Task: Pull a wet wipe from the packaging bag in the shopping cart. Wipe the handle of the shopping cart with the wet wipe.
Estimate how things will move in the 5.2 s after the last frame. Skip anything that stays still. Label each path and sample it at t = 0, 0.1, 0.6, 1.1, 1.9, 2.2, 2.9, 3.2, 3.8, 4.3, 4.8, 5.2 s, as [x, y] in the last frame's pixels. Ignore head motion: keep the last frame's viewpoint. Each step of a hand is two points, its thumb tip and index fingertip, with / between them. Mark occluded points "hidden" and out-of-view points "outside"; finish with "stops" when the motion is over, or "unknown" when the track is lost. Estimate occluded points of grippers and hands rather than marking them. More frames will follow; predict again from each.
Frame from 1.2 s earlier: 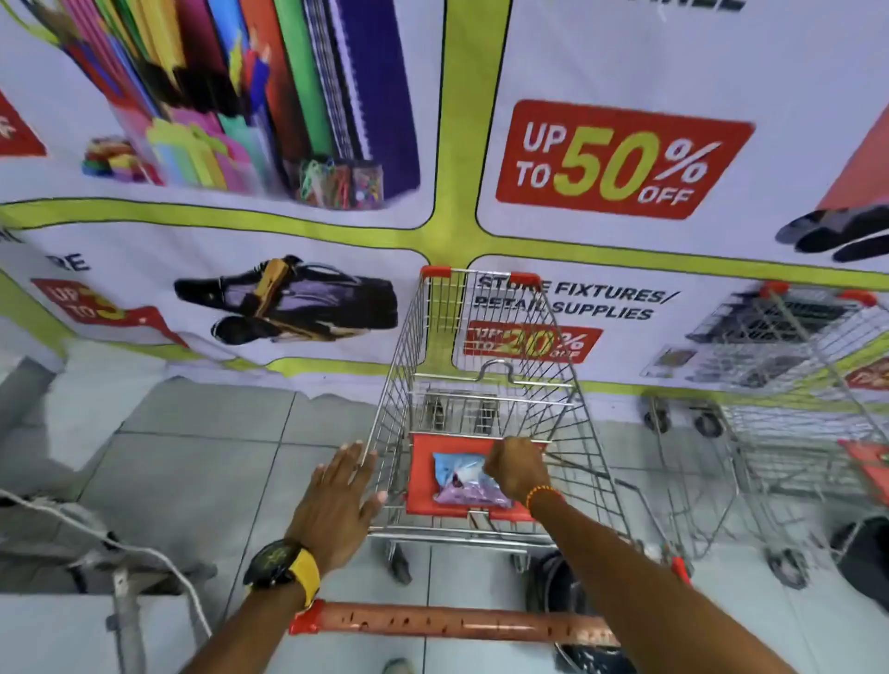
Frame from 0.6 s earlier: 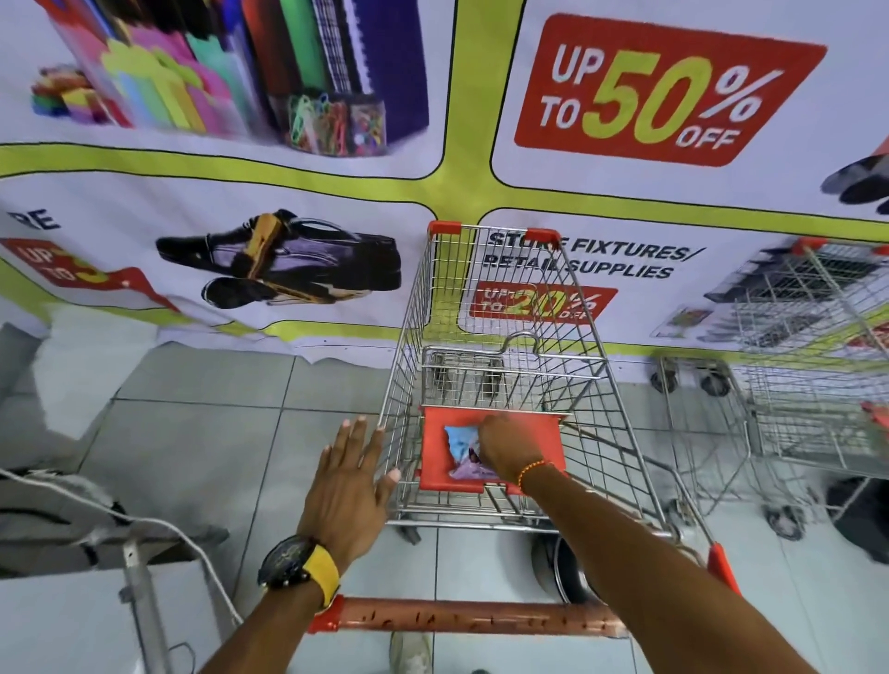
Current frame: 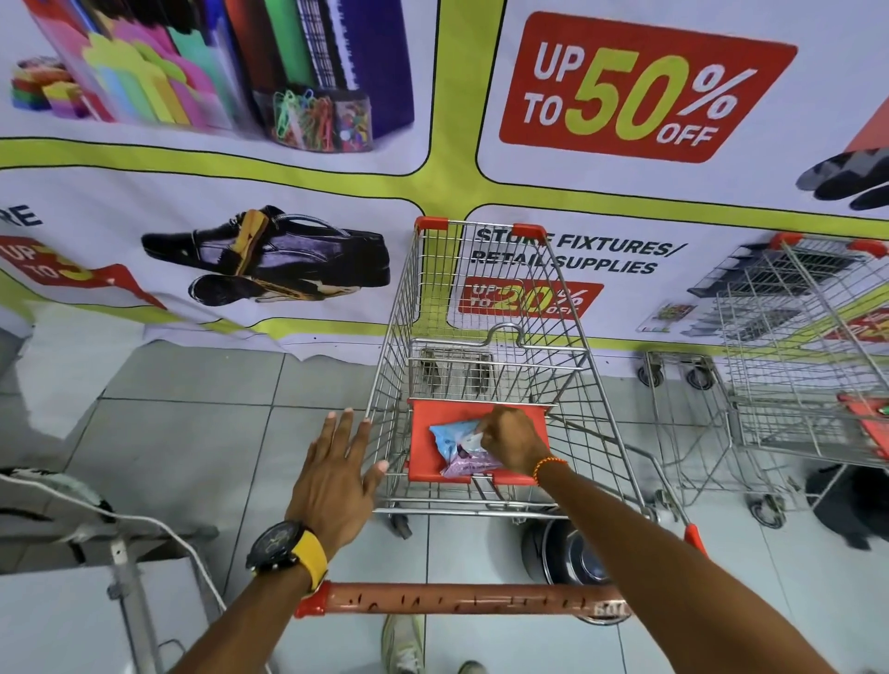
white wet wipe: hidden [472, 444] [477, 431] [485, 421] [462, 445] [463, 497] [434, 592] [388, 610] [450, 599] [577, 604] [473, 598] [704, 610]
left hand: [381, 458]/[365, 416] [382, 459]/[365, 417] [383, 458]/[363, 417] [382, 459]/[364, 418] [411, 480]/[403, 419] [443, 473]/[444, 482] [401, 567]/[391, 565] [391, 588]/[381, 575] [330, 507]/[358, 482] [325, 520]/[355, 483] [353, 520]/[363, 492] [357, 523]/[367, 499]
right hand: [495, 437]/[480, 438] [495, 436]/[484, 440] [494, 425]/[502, 423] [496, 401]/[502, 410] [488, 406]/[474, 422] [492, 439]/[461, 461] [499, 557]/[493, 517] [435, 582]/[433, 551] [348, 602]/[350, 574] [491, 598]/[490, 572] [383, 597]/[379, 576] [631, 594]/[607, 564]

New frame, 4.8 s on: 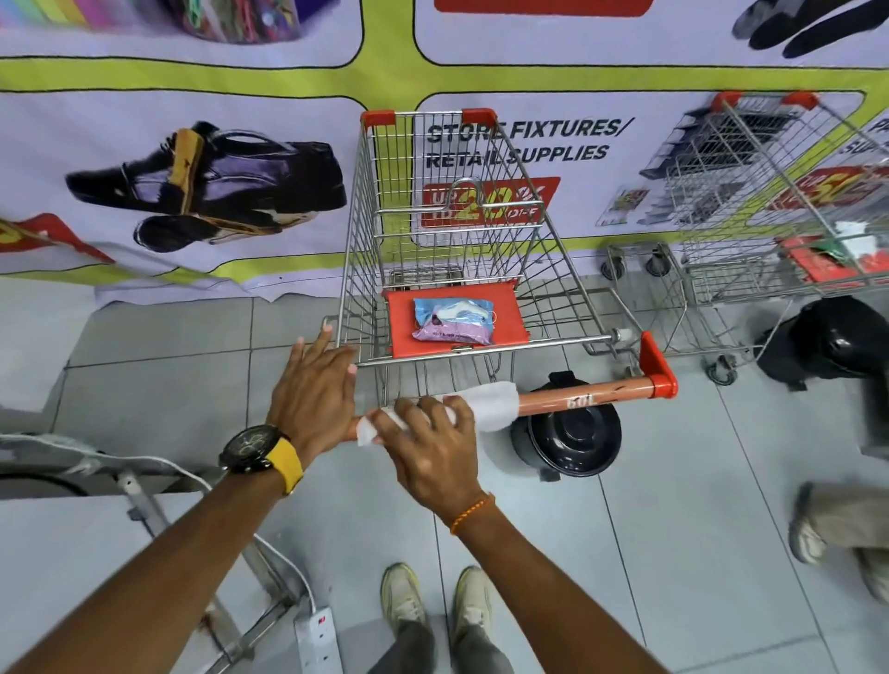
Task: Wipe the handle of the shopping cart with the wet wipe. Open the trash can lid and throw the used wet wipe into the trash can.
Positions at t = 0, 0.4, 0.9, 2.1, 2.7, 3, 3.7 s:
white wet wipe: [465, 410] [659, 380] [504, 400] [483, 407] [638, 383] [723, 356] [769, 453]
metal shopping cart with orange handle: [458, 271] [463, 268] [466, 266] [472, 269] [483, 269] [490, 265] [490, 265]
left hand: [347, 365]/[352, 348] [351, 366]/[357, 354] [352, 363]/[359, 358] [345, 368]/[355, 365] [348, 374]/[356, 366] [443, 353]/[437, 340] [655, 372]/[654, 332]
right hand: [386, 424]/[380, 405] [598, 382]/[578, 371] [430, 411]/[420, 392] [415, 427]/[406, 402] [654, 402]/[631, 372] [742, 382]/[725, 356] [780, 444]/[767, 467]

